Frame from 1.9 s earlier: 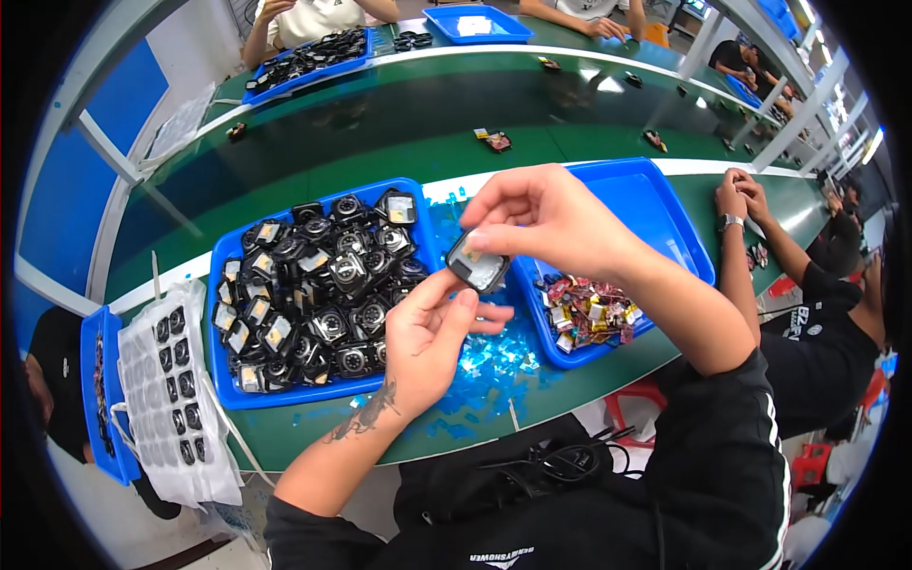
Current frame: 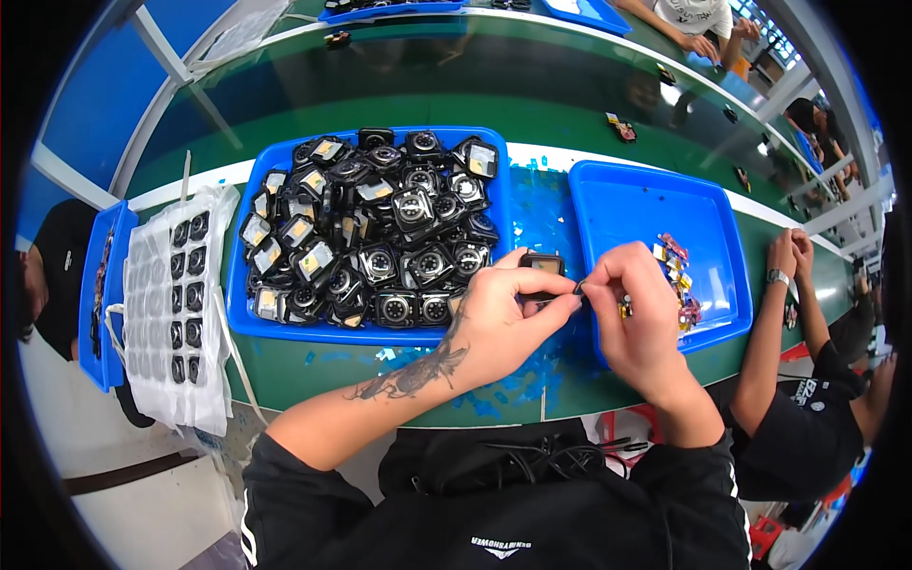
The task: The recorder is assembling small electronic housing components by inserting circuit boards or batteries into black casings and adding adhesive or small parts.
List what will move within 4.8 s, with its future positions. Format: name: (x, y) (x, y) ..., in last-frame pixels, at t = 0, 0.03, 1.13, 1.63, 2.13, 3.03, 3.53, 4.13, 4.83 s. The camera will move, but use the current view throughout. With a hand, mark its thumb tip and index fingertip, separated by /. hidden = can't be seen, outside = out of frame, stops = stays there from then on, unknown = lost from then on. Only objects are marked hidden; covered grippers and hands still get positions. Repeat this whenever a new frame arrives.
black square casing: (540, 271) (540, 270) (544, 276) (553, 256) (565, 256) (562, 254) (559, 261) (553, 282) (572, 276)
left hand: (560, 306)/(567, 294) (562, 305)/(568, 293) (569, 303)/(580, 296) (550, 281)/(558, 224) (557, 287)/(568, 237) (549, 277)/(559, 230) (558, 302)/(583, 268) (549, 297)/(565, 278) (566, 311)/(586, 275)
right hand: (591, 286)/(596, 278) (591, 288)/(597, 281) (586, 294)/(582, 279) (572, 282)/(575, 263) (575, 282)/(578, 270) (597, 301)/(599, 283) (600, 302)/(590, 284) (592, 295)/(592, 283) (587, 299)/(606, 277)

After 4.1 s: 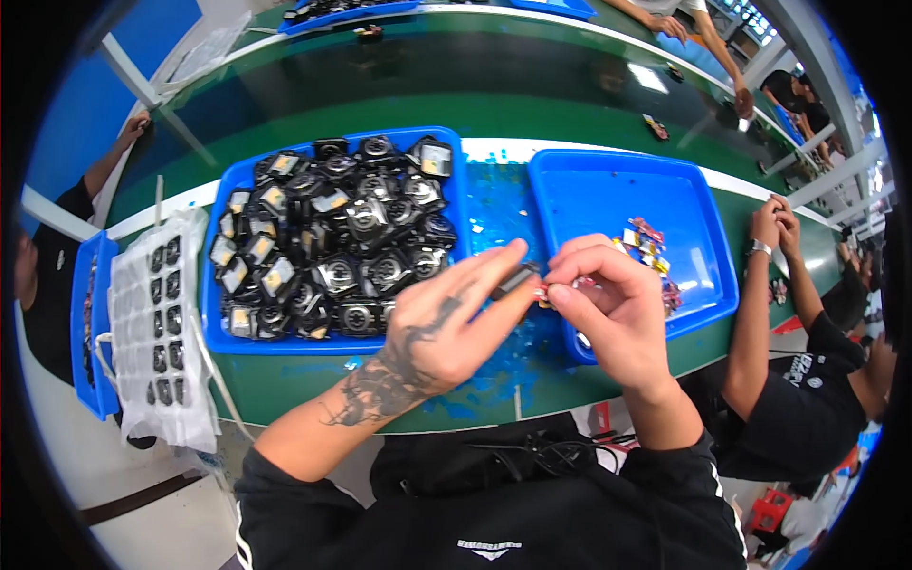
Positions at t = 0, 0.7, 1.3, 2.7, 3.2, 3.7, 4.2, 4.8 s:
black square casing: (516, 278) (535, 270) (531, 281) (587, 109) stops
red circuit board with battery: (543, 294) (537, 287) (533, 292) (581, 104) stops
black square casing: hidden hidden hidden (384, 217) (504, 301) (499, 297) (505, 329) (474, 290)
red circuit board with battery: hidden hidden hidden hidden hidden (653, 232) (561, 303) (521, 279)
left hand: (510, 295)/(523, 275) (529, 308)/(547, 269) (529, 304)/(550, 265) (521, 337)/(524, 312) (508, 281)/(517, 247) (515, 301)/(528, 274) (547, 342)/(554, 323) (523, 273)/(527, 286)
right hand: (555, 290)/(554, 277) (551, 294)/(569, 269) (548, 290)/(570, 263) (394, 240)/(385, 199) (600, 273)/(609, 250) (670, 256)/(671, 249) (564, 319)/(576, 309) (564, 286)/(569, 275)

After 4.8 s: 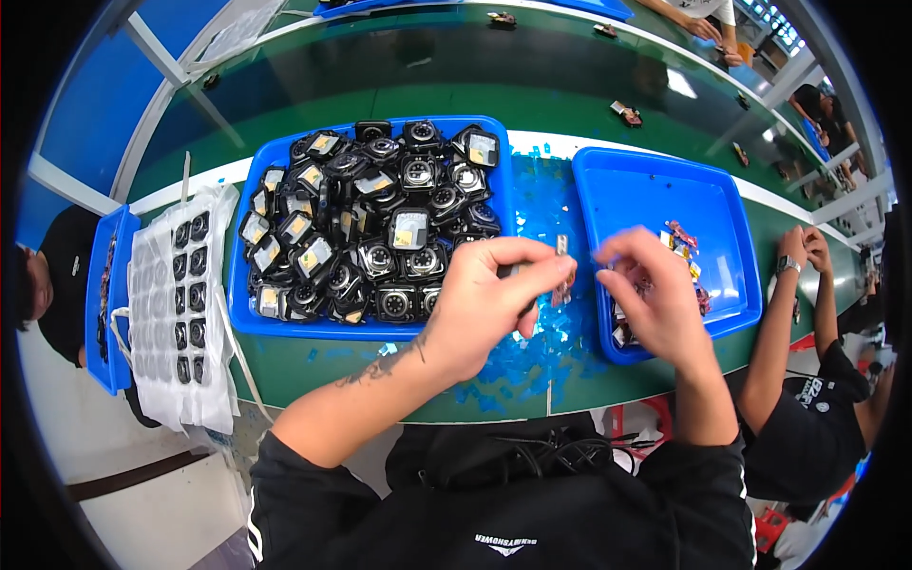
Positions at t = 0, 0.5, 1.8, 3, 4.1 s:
black square casing: (516, 282) (533, 304) (574, 251) (570, 259) (581, 270)
red circuit board with battery: (563, 274) (580, 303) (574, 283) (587, 304) (585, 265)
left hand: (565, 268)/(568, 281) (576, 288)/(581, 294) (557, 288)/(568, 242) (556, 305)/(586, 275) (571, 304)/(584, 237)
right hand: (601, 284)/(607, 273) (593, 279)/(586, 267) (577, 276)/(581, 268) (607, 308)/(610, 297) (593, 290)/(617, 267)

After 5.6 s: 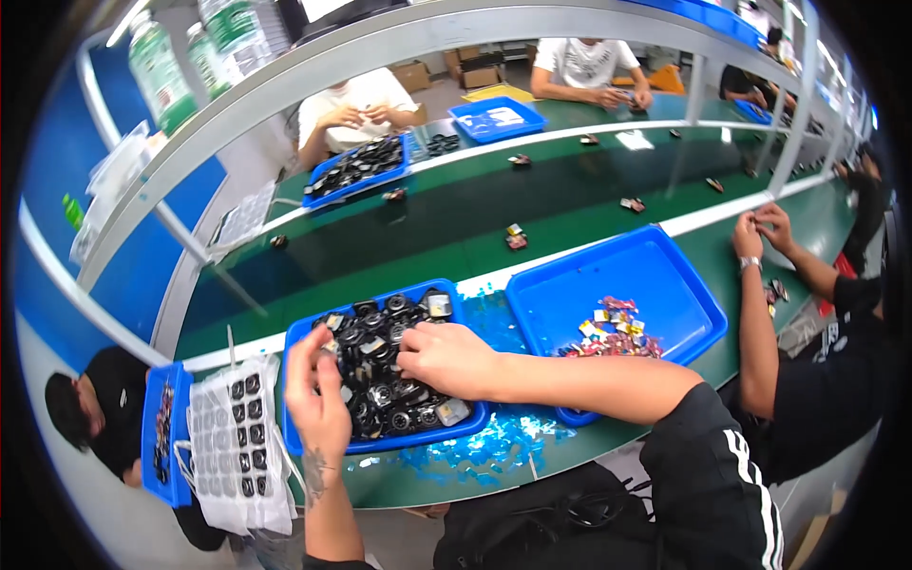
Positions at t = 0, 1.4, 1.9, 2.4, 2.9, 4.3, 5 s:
black square casing: (399, 362) (449, 377) (495, 377) (475, 380) (481, 388) (501, 355) (487, 350)
red circuit board with battery: hidden hidden (538, 381) (504, 369) (509, 389) (503, 383) (503, 374)
left hand: (325, 359)/(324, 332) (477, 369)/(487, 361) (532, 402)/(529, 386) (503, 381)/(508, 377) (500, 380)/(517, 380) (495, 384)/(498, 343) (481, 371)/(488, 345)
right hand: (410, 376)/(411, 364) (629, 291)/(635, 289) (537, 374)/(545, 367) (518, 392)/(522, 388) (518, 373)/(510, 363) (510, 368)/(507, 362) (524, 373)/(519, 356)

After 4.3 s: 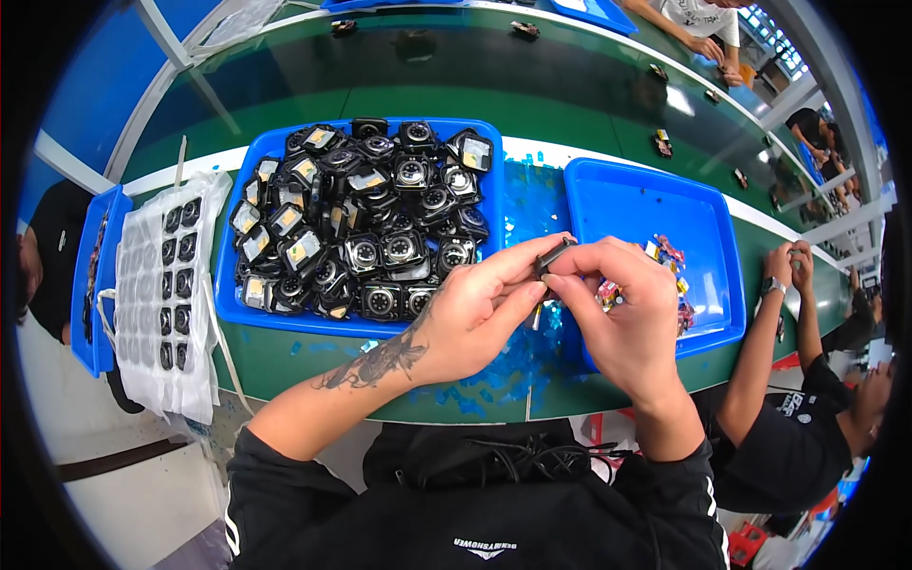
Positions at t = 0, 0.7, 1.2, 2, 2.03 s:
black square casing: (553, 256) (549, 246) (540, 265) (555, 278) (553, 278)
red circuit board with battery: (546, 296) (555, 286) (566, 303) (555, 292) (554, 292)
left hand: (532, 293)/(551, 238) (530, 272)/(550, 238) (539, 305)/(557, 286) (542, 307)/(566, 271) (543, 308)/(567, 271)
right hand: (563, 280)/(566, 272) (578, 294)/(581, 269) (582, 288)/(581, 289) (565, 299)/(591, 261) (566, 300)/(592, 261)

